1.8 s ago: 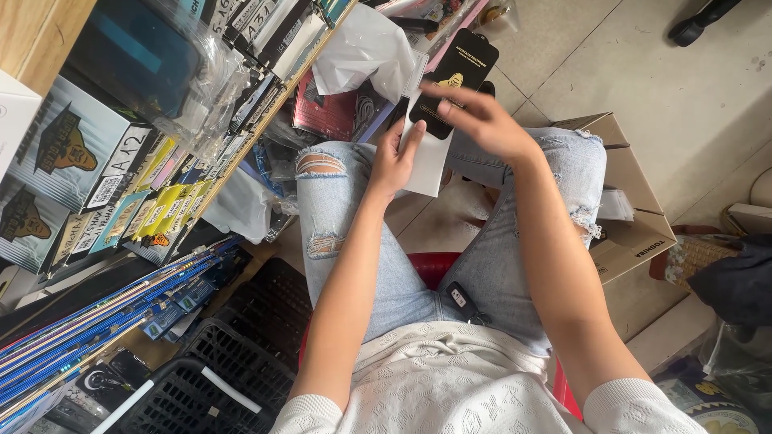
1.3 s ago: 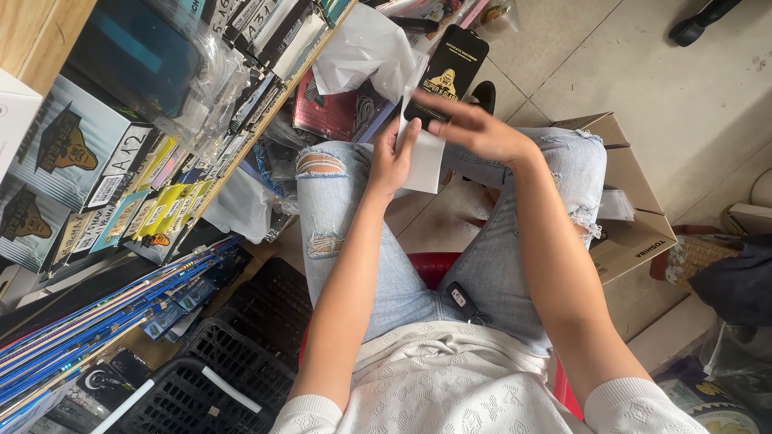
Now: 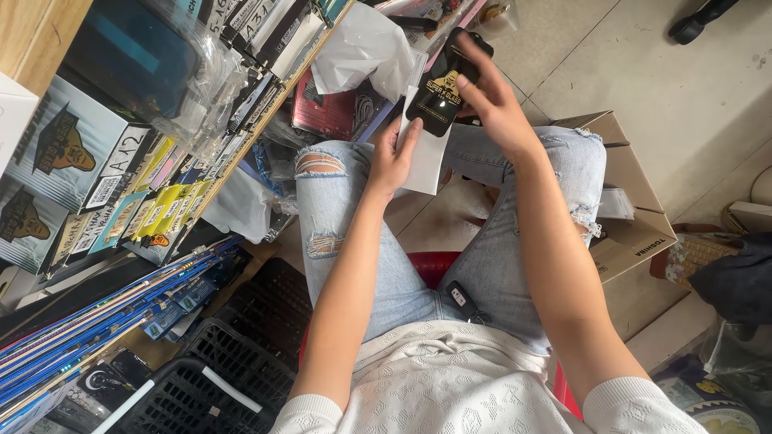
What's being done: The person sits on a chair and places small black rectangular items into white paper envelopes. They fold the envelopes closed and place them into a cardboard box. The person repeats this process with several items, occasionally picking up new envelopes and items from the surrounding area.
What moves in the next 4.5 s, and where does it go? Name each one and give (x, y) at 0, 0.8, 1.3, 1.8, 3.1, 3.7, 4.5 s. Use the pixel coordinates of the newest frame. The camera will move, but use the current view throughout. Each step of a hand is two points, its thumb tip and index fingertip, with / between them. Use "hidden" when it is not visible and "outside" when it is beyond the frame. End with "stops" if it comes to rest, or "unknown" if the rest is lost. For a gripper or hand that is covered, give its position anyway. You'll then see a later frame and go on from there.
black screen protector with gold logo: (449, 83) (425, 68) (447, 82) (442, 76) (448, 84) (431, 72) (425, 72)
left hand: (418, 121)/(428, 120) (401, 117)/(410, 120) (419, 122)/(424, 134) (411, 120)/(419, 108) (423, 116)/(429, 129) (406, 114)/(416, 119) (401, 117)/(408, 113)
right hand: (458, 79)/(458, 38) (433, 137)/(411, 128) (465, 76)/(477, 28) (429, 144)/(404, 112) (464, 70)/(472, 21) (426, 129)/(409, 113) (432, 136)/(410, 109)

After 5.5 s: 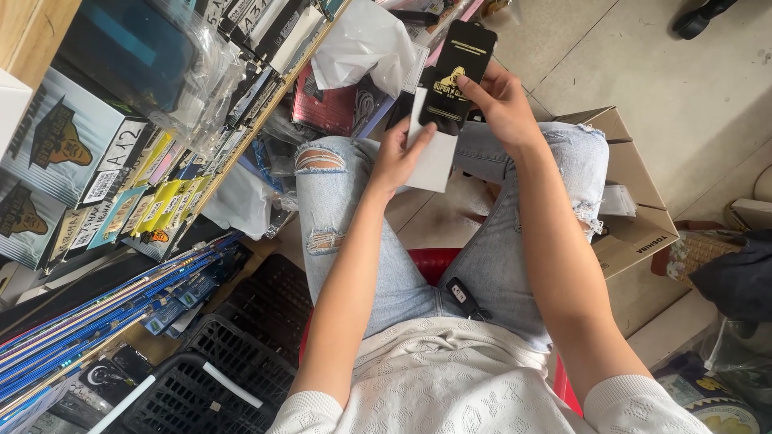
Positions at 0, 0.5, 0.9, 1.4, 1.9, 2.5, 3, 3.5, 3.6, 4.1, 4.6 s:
black screen protector with gold logo: (457, 77) (486, 54) (469, 62) (451, 81) (439, 94) hidden hidden hidden hidden hidden hidden
single white paper envelope: (432, 151) (431, 149) (433, 149) (428, 150) (426, 151) (419, 148) (444, 123) (682, 124) (706, 158) (613, 209) hidden
left hand: (433, 127)/(426, 141) (424, 121)/(434, 132) (423, 121)/(433, 134) (420, 119)/(431, 129) (419, 117)/(432, 117) (408, 113)/(420, 120) (427, 123)/(430, 134) (426, 126)/(437, 130) (433, 129)/(441, 133) (435, 139)/(439, 143) (437, 142)/(439, 147)
right hand: (459, 78)/(451, 66) (486, 59)/(486, 47) (472, 68)/(472, 54) (452, 91)/(448, 83) (447, 91)/(456, 48) (432, 120)/(423, 111) (457, 96)/(458, 92) (766, 138)/outside (750, 158)/(758, 152) (617, 219)/(617, 217) (611, 217)/(635, 204)

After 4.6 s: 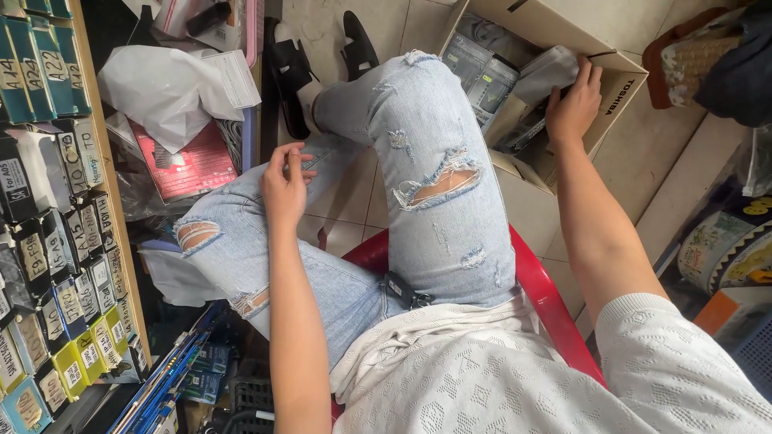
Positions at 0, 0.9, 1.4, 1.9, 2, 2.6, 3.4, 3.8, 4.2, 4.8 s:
stack of white paper envelopes: (545, 75) (534, 89) (581, 69) (387, 277) (365, 270) (301, 247) (244, 228) (223, 224) (168, 249) (151, 250)
black and silver screen protector box: (521, 133) (521, 133) (521, 133) (521, 133) (521, 133) (539, 119) (295, 71) (369, 76) (257, 141) (268, 159)
left hand: (293, 151)/(304, 149) (294, 151)/(306, 148) (283, 155)/(304, 144) (399, 273)/(439, 245) (372, 264)/(411, 246) (305, 242)/(329, 188) (223, 193)/(231, 163) (204, 195)/(197, 156) (154, 230)/(136, 214) (149, 231)/(110, 248)
right hand: (559, 91)/(577, 63) (546, 97)/(559, 88) (618, 74)/(627, 59) (470, 159)/(459, 142) (519, 86)/(515, 80) (525, 149)/(524, 123) (330, 67)/(329, 44) (361, 113)/(345, 89) (277, 165)/(211, 148) (285, 181)/(221, 172)

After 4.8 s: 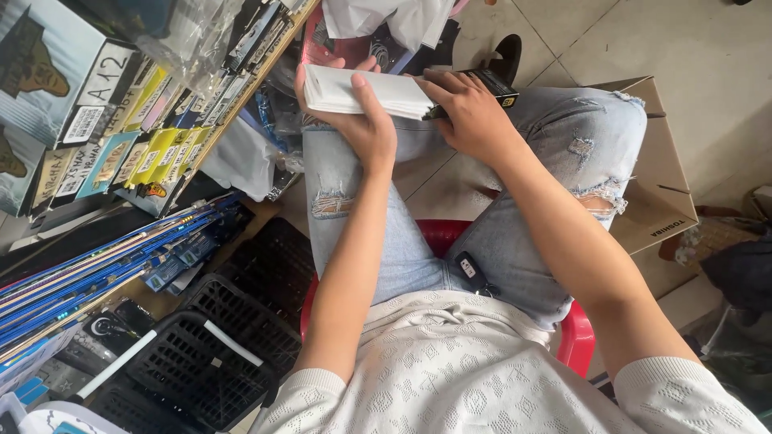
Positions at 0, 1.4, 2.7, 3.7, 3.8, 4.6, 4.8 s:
stack of white paper envelopes: (368, 93) (373, 91) (378, 82) (411, 70) (414, 69) hidden hidden
black and silver screen protector box: (470, 92) (451, 94) (440, 108) (437, 88) (437, 88) (436, 80) (436, 79)
left hand: (357, 77)/(306, 69) (357, 70)/(310, 61) (398, 62)/(338, 51) (435, 76)/(411, 50) (435, 77)/(417, 55) (433, 79)/(427, 66) (433, 78)/(429, 61)
right hand: (446, 121)/(411, 76) (439, 110)/(420, 71) (422, 121)/(414, 86) (435, 98)/(424, 63) (434, 96)/(425, 64) (437, 91)/(427, 55) (437, 90)/(429, 55)

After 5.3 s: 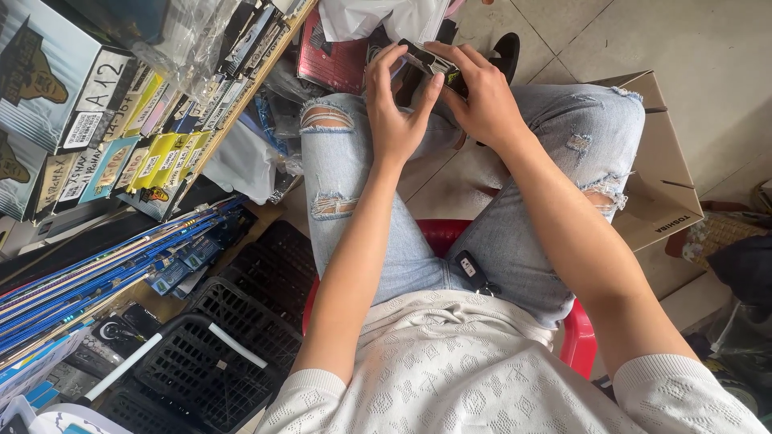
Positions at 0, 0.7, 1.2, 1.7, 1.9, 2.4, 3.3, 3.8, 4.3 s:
left hand: (438, 79)/(407, 49) (435, 81)/(422, 65) (435, 81)/(408, 61) (438, 85)/(413, 67) (438, 85)/(413, 68) (438, 85)/(415, 66) (440, 86)/(424, 62) (439, 84)/(427, 67) (440, 86)/(434, 61)
right hand: (440, 82)/(428, 45) (439, 89)/(424, 55) (435, 86)/(424, 53) (438, 91)/(425, 59) (436, 92)/(425, 59) (435, 90)/(424, 61) (443, 92)/(430, 59) stops

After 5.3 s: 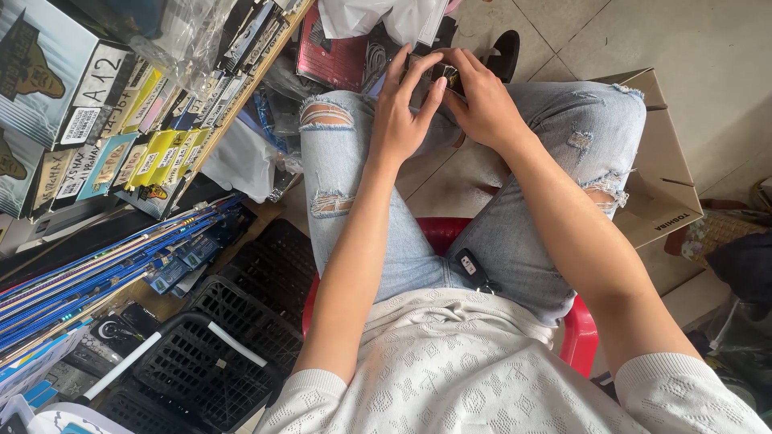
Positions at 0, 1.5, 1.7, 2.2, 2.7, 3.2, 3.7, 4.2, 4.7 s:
black and silver screen protector box: (439, 76) (414, 88) (370, 92) (203, 258) (155, 238) (164, 215) (140, 200) hidden hidden
left hand: (442, 85)/(442, 59) (388, 77)/(400, 70) (354, 118)/(338, 89) (204, 307)/(171, 279) (171, 271)/(122, 268) (204, 230)/(137, 231) (173, 208)/(150, 207) (318, 199)/(320, 189) (380, 193)/(381, 185)
right hand: (444, 89)/(436, 59) (409, 114)/(395, 87) (399, 137)/(390, 74) (409, 109)/(399, 84) (414, 107)/(403, 86) (416, 113)/(404, 91) (420, 116)/(407, 94) (486, 55)/(476, 38) (652, 101)/(648, 101)

